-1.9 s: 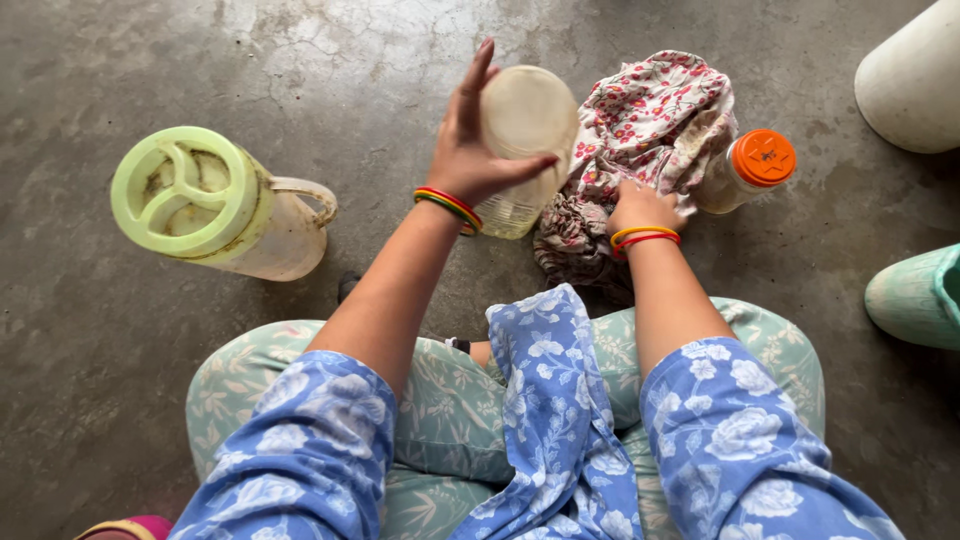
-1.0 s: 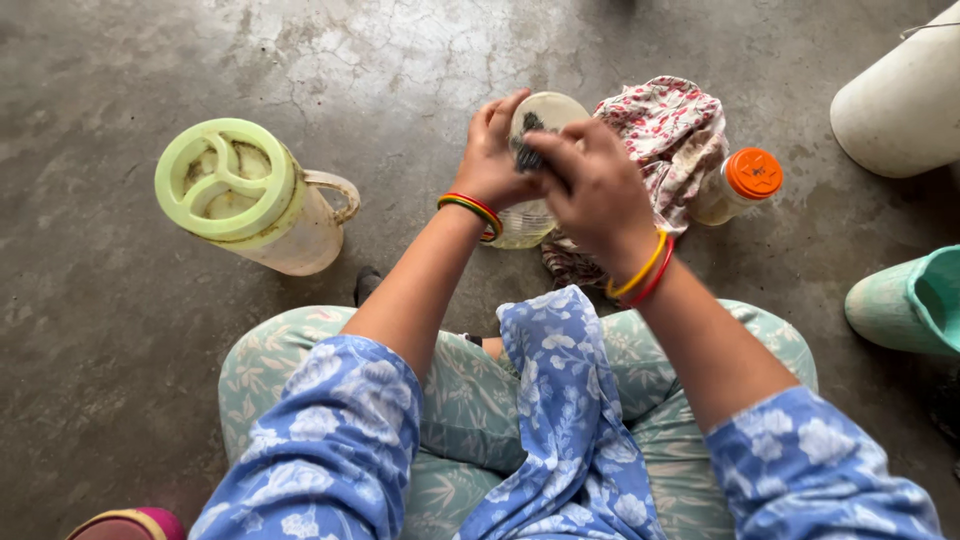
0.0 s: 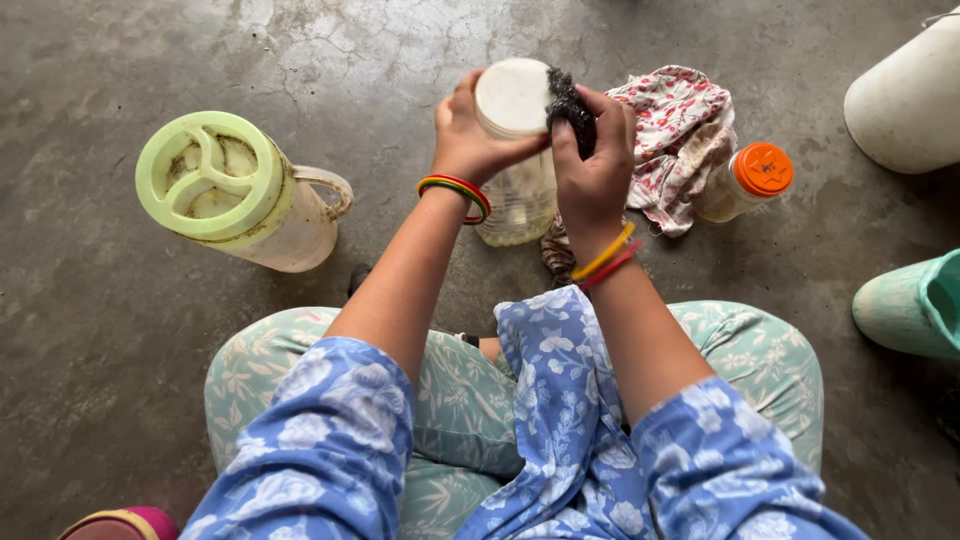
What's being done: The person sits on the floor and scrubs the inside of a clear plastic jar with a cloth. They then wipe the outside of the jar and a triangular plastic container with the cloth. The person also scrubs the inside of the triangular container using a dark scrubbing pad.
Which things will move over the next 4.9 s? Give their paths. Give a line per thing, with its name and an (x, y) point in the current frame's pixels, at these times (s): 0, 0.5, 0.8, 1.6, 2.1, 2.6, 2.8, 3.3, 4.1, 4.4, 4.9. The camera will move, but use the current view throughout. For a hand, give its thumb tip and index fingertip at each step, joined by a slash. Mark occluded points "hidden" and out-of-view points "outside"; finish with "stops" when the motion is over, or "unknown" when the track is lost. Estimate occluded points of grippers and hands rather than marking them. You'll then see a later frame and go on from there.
clear plastic jar with white lid: (516, 153) (507, 150) (516, 157) (512, 163) (517, 163) (519, 161) (519, 165) (535, 157) (556, 196) (547, 187) (551, 166)
dark steel scrubbing pad: (569, 110) (570, 140) (578, 156) (583, 171) (587, 174) (592, 196) (591, 182) (650, 132) (672, 146) (681, 153) (681, 153)
dark brown patterned rag: (559, 252) (559, 252) (559, 252) (559, 252) (559, 252) (559, 252) (559, 252) (559, 252) (590, 146) (584, 164) (624, 200)
left hand: (543, 140)/(478, 68) (531, 134)/(457, 69) (537, 152)/(476, 74) (531, 161)/(480, 76) (535, 171)/(490, 84) (535, 167)/(488, 79) (532, 178)/(496, 83) (553, 165)/(501, 79) (608, 206)/(573, 100) (577, 209)/(530, 98) (575, 182)/(509, 81)
right hand: (566, 128)/(582, 102) (549, 153)/(576, 139) (568, 153)/(577, 131) (570, 162)/(573, 151) (577, 163)/(584, 156) (575, 177)/(581, 171) (586, 164)/(591, 159) (680, 122)/(687, 115) (600, 160)/(608, 116) (551, 118)/(561, 85) (640, 106)/(667, 112)

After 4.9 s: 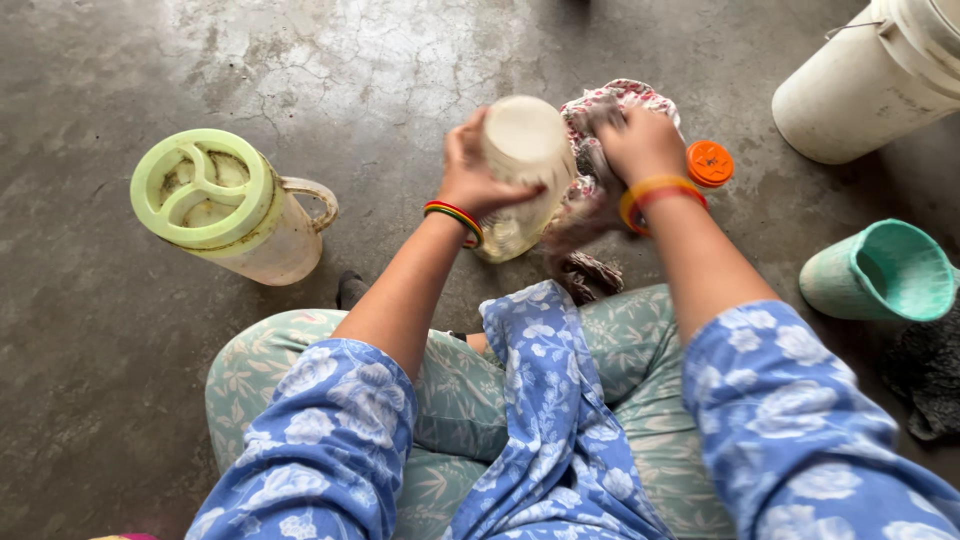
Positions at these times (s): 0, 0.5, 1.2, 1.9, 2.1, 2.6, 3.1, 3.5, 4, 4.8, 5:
clear plastic jar with white lid: (523, 174) (528, 161) (535, 159) (527, 159) (522, 164) (515, 181) (515, 182) (517, 184) (531, 166) (493, 174) (492, 179)
white cloth with red flowers: (627, 108) (627, 108) (627, 108) (615, 95) (595, 57) (503, 87) (454, 80) (446, 85) (527, 113) (569, 95) (568, 127)
dark steel scrubbing pad: (638, 158) (638, 158) (600, 188) (550, 257) (550, 257) (550, 257) hidden hidden hidden hidden hidden
dark brown patterned rag: (591, 202) (598, 259) stops
left hand: (546, 187)/(481, 100) (546, 156)/(496, 71) (540, 179)/(524, 88) (526, 188)/(503, 69) (524, 195)/(496, 103) (537, 194)/(497, 112) (542, 196)/(492, 107) (546, 191)/(494, 107) (550, 195)/(498, 108) (508, 116)/(497, 108) (512, 126)/(503, 110)
right hand: (598, 119)/(623, 125) (575, 154)/(562, 122) (604, 201)/(613, 174) (590, 206)/(597, 186) (635, 107)/(636, 115) (486, 124)/(502, 91) (494, 113)/(492, 97) (495, 118)/(493, 96) (600, 81)/(580, 79) (527, 180)/(550, 140) (537, 142)/(524, 122)

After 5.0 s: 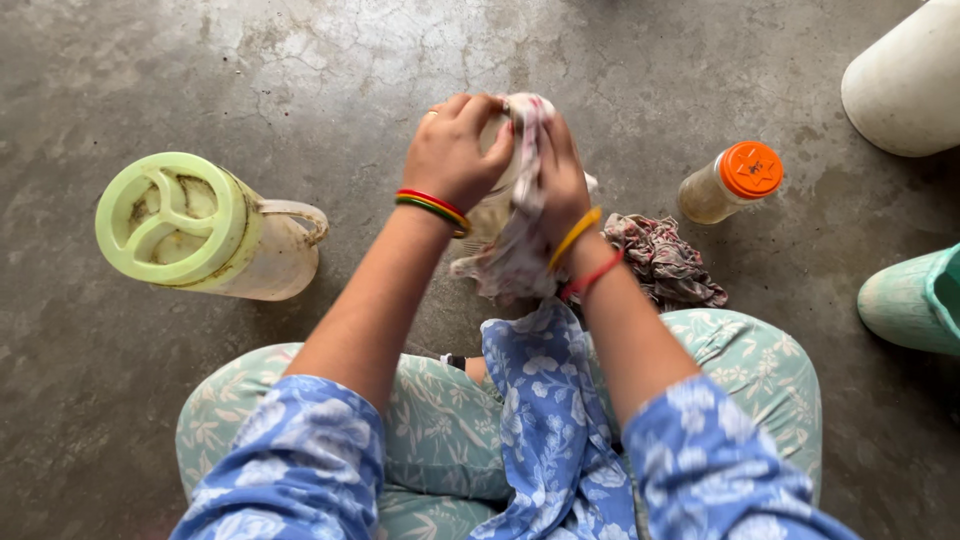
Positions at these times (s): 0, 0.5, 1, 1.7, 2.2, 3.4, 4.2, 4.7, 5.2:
clear plastic jar with white lid: (487, 187) (470, 156) (475, 181) (449, 247) (479, 258) (484, 184) (489, 177) (488, 177) (746, 258)
white cloth with red flowers: (521, 210) (531, 158) (511, 197) (524, 203) (505, 301) (532, 212) (543, 200) (536, 238) (614, 311)
left hand: (509, 127)/(498, 107) (451, 76)/(447, 79) (477, 115)/(481, 106) (446, 146)/(432, 157) (521, 193)/(499, 193) (503, 175)/(491, 117) (505, 163)/(491, 108) (476, 140)/(462, 100) (707, 197)/(753, 141)
right hand: (543, 138)/(529, 114) (467, 206)/(493, 167) (527, 115)/(513, 115) (482, 241)/(487, 184) (511, 202)/(490, 202) (527, 197)/(529, 163) (528, 154)/(516, 118) (550, 198)/(555, 181) (649, 247)/(791, 124)

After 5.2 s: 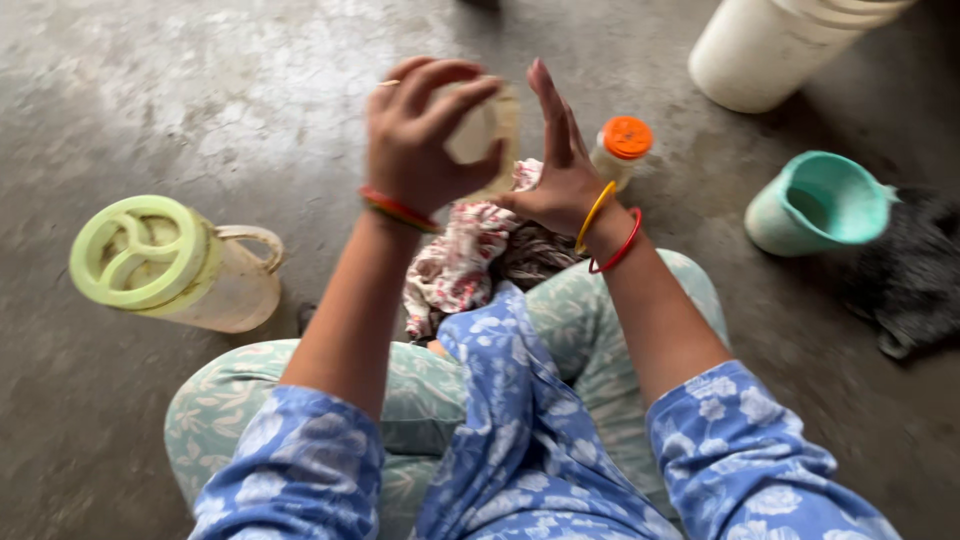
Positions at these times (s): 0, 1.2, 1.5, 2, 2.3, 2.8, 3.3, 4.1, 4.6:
clear plastic jar with white lid: (480, 138) outside outside outside hidden hidden hidden hidden hidden
white cloth with red flowers: (461, 258) (461, 258) (461, 258) (461, 258) (461, 258) (461, 258) (461, 258) (461, 258) (460, 233)
triangular plastic container: hidden outside outside outside outside outside outside (435, 90) (396, 172)
black triangular lid: hidden outside outside outside outside outside outside (426, 58) (393, 129)
left hand: (497, 133)/(493, 82) (838, 302)/(937, 265) (775, 238)/(838, 180) (554, 125)/(553, 75) (496, 149)/(484, 104) (475, 151)/(459, 111) (455, 132)/(440, 102) (449, 158)/(410, 110) (426, 218)/(366, 142)
right hand: (502, 198)/(547, 78) outside outside (616, 115)/(626, 81) (533, 131)/(536, 105) (523, 75)/(534, 33) outside (481, 146)/(461, 98) (545, 204)/(532, 179)

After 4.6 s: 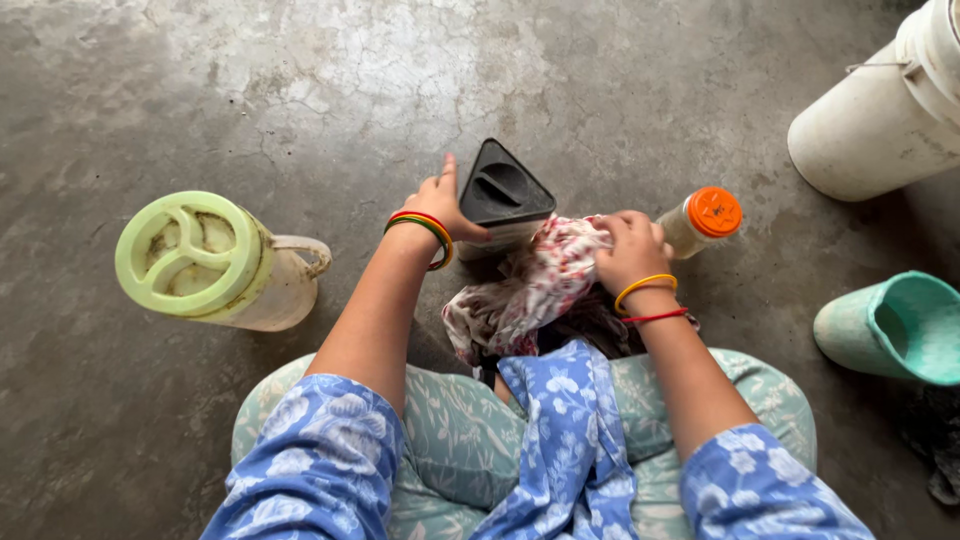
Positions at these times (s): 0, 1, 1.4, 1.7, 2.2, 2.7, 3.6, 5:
white cloth with red flowers: (533, 288) (554, 241) stops
triangular plastic container: (498, 233) (539, 188) (544, 194) (541, 188) (547, 192) (548, 192) (560, 186) (558, 197)
black triangular lid: (501, 186) (635, 164) (598, 208) stops
crumpled plastic spice packets: hidden (516, 206) (518, 219) (517, 225) (587, 175) (589, 193) hidden (616, 183)
left hand: (488, 243)/(447, 154) (501, 244)/(507, 173) (495, 256)/(513, 183) (508, 264)/(526, 188) (503, 257)/(515, 182) (503, 258)/(517, 182) (525, 272)/(536, 194) (505, 263)/(520, 185)
right hand: (603, 252)/(596, 225) (585, 208)/(634, 153) (581, 200)/(594, 181) (521, 244)/(524, 213) (612, 182)/(619, 168) (610, 188)/(620, 179) (541, 238)/(557, 216) (624, 186)/(606, 183)

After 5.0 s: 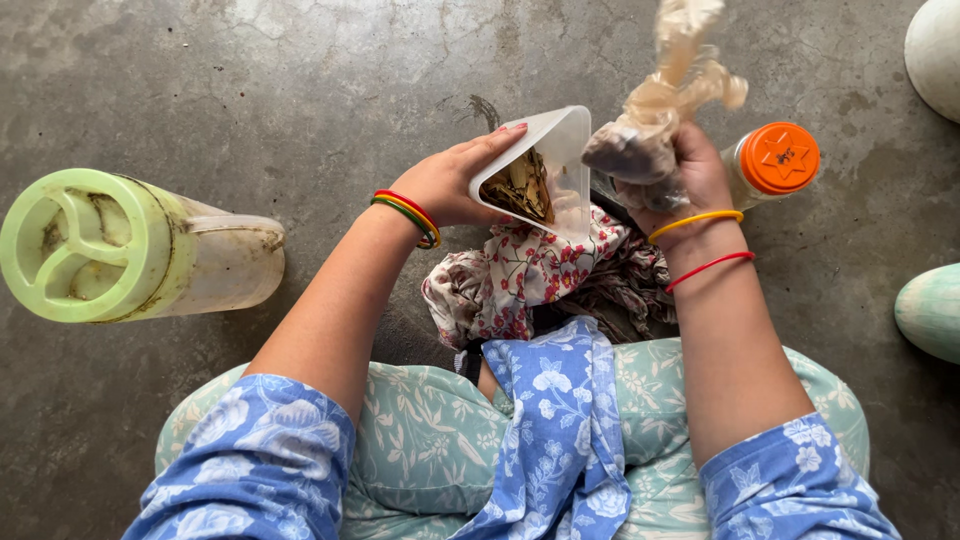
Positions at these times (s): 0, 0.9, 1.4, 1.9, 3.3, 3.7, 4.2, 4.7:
triangular plastic container: (538, 174) (531, 170) (525, 177) (536, 161) (536, 149) (515, 136) (526, 183) (528, 179)
black triangular lid: (606, 199) (606, 199) (606, 199) (606, 199) (617, 172) (647, 87) (521, 137) (532, 125)
crumpled plastic spice packets: (657, 117) (533, 132) (540, 148) (512, 156) (513, 157) (490, 138) hidden hidden
left hand: (507, 227)/(525, 125) (516, 227)/(518, 141) (509, 226)/(511, 141) (505, 219)/(510, 157) (511, 207)/(509, 102) (507, 190)/(475, 97) (524, 196)/(510, 115) (509, 209)/(507, 109)
right hand: (667, 121)/(644, 117) (550, 171)/(560, 156) (550, 188)/(567, 174) (557, 165)/(545, 149) (606, 210)/(628, 181) (634, 123)/(670, 111) (547, 186)/(562, 148) (561, 170)/(575, 138)

